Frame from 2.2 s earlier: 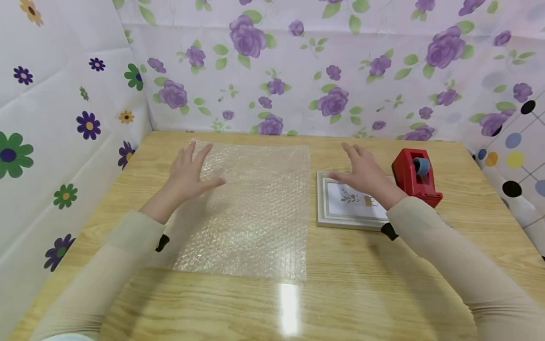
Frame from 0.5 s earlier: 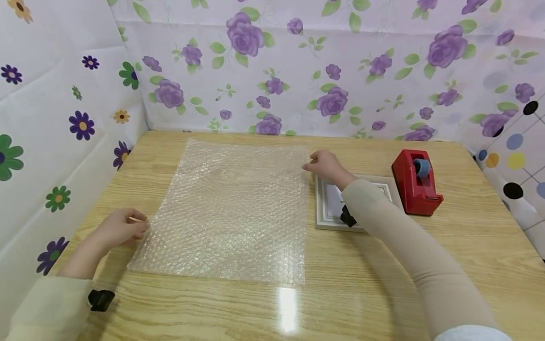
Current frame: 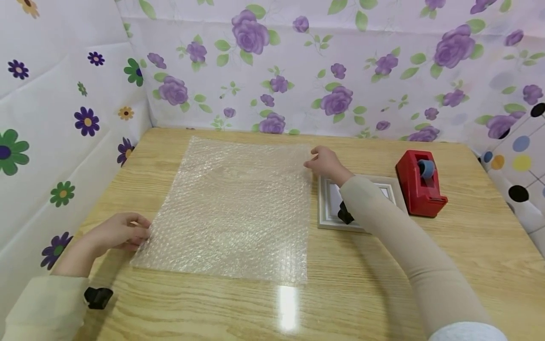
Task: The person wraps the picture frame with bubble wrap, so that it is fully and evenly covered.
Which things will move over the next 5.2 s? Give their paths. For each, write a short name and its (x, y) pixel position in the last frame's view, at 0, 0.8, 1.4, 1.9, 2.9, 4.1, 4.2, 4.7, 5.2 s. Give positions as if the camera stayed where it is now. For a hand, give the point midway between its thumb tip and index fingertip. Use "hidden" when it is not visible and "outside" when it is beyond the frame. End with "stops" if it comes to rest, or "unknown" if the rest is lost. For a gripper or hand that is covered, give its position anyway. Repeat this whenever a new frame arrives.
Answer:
clear bubble wrap sheet: (239, 202) (240, 202) (244, 202) (246, 203) stops
left hand: (150, 228) (152, 223) (152, 221) (149, 221) (157, 183) (167, 189) (169, 189) stops
right hand: (304, 159) (308, 160) (315, 167) (322, 172) (331, 172) (341, 194) (340, 196) (342, 198) (360, 198)

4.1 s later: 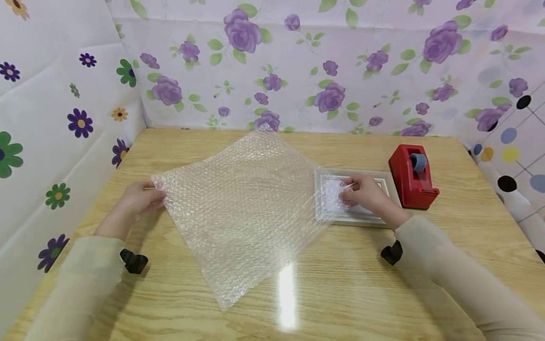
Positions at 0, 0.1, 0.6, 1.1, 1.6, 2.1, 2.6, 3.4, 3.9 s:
right hand: (336, 190) (335, 192) (337, 194) (354, 193) (375, 197) (393, 203) (394, 210) (394, 209) (388, 208)

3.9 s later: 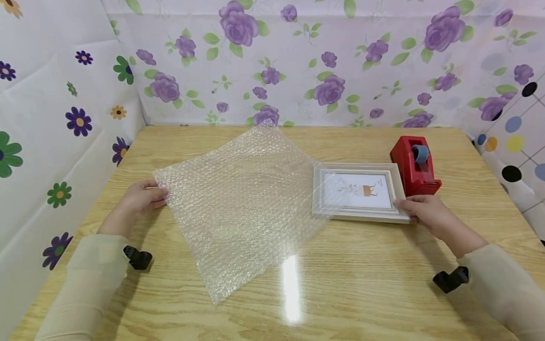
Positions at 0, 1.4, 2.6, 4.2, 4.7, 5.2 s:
clear bubble wrap sheet: (246, 197) (247, 197) (253, 197) (285, 197) (297, 198) (303, 199)
picture frame with deer print: (359, 191) (362, 189) hidden hidden (343, 161) (326, 166)
left hand: (168, 188) (167, 190) (170, 193) (200, 192) (212, 193) (218, 195)
right hand: (389, 202) (399, 196) unknown

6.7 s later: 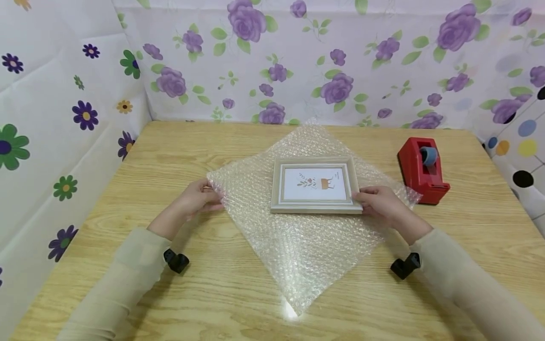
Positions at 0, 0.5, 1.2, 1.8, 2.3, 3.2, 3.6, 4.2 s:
right hand: (348, 193) (348, 197) (348, 197) (348, 196) (346, 203) (344, 201) (352, 207) (360, 223)

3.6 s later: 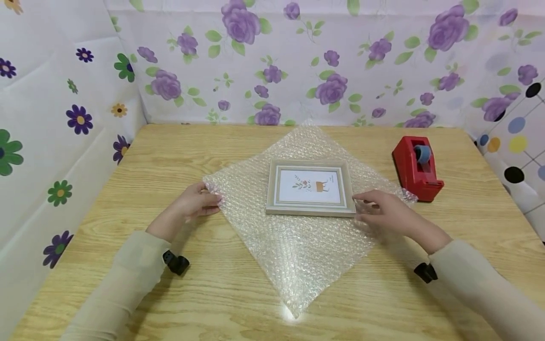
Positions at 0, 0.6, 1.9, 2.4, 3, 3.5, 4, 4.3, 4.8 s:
left hand: (219, 193) (219, 192) (234, 178) (240, 176) (248, 173) (257, 172) (274, 174) (284, 180) (290, 186)
right hand: (349, 206) (358, 222) (376, 216) (392, 206) (403, 203) (400, 200) (389, 204) (390, 202) unknown

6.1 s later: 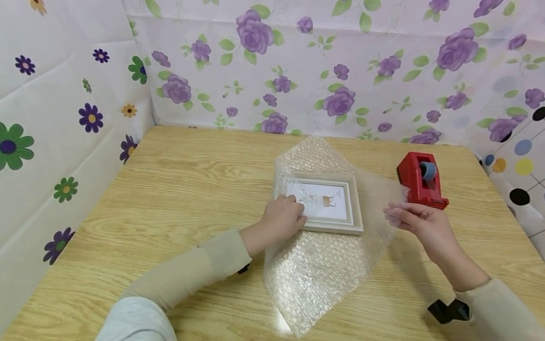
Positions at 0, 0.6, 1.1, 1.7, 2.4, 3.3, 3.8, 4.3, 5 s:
left hand: (296, 218) (295, 219) (294, 218) (290, 214) (283, 215) (286, 223) (284, 226) (271, 226) (273, 232)
right hand: (383, 206) (367, 203) (348, 203) (334, 207) (333, 215) (339, 222) (341, 228) (348, 230) (348, 236)

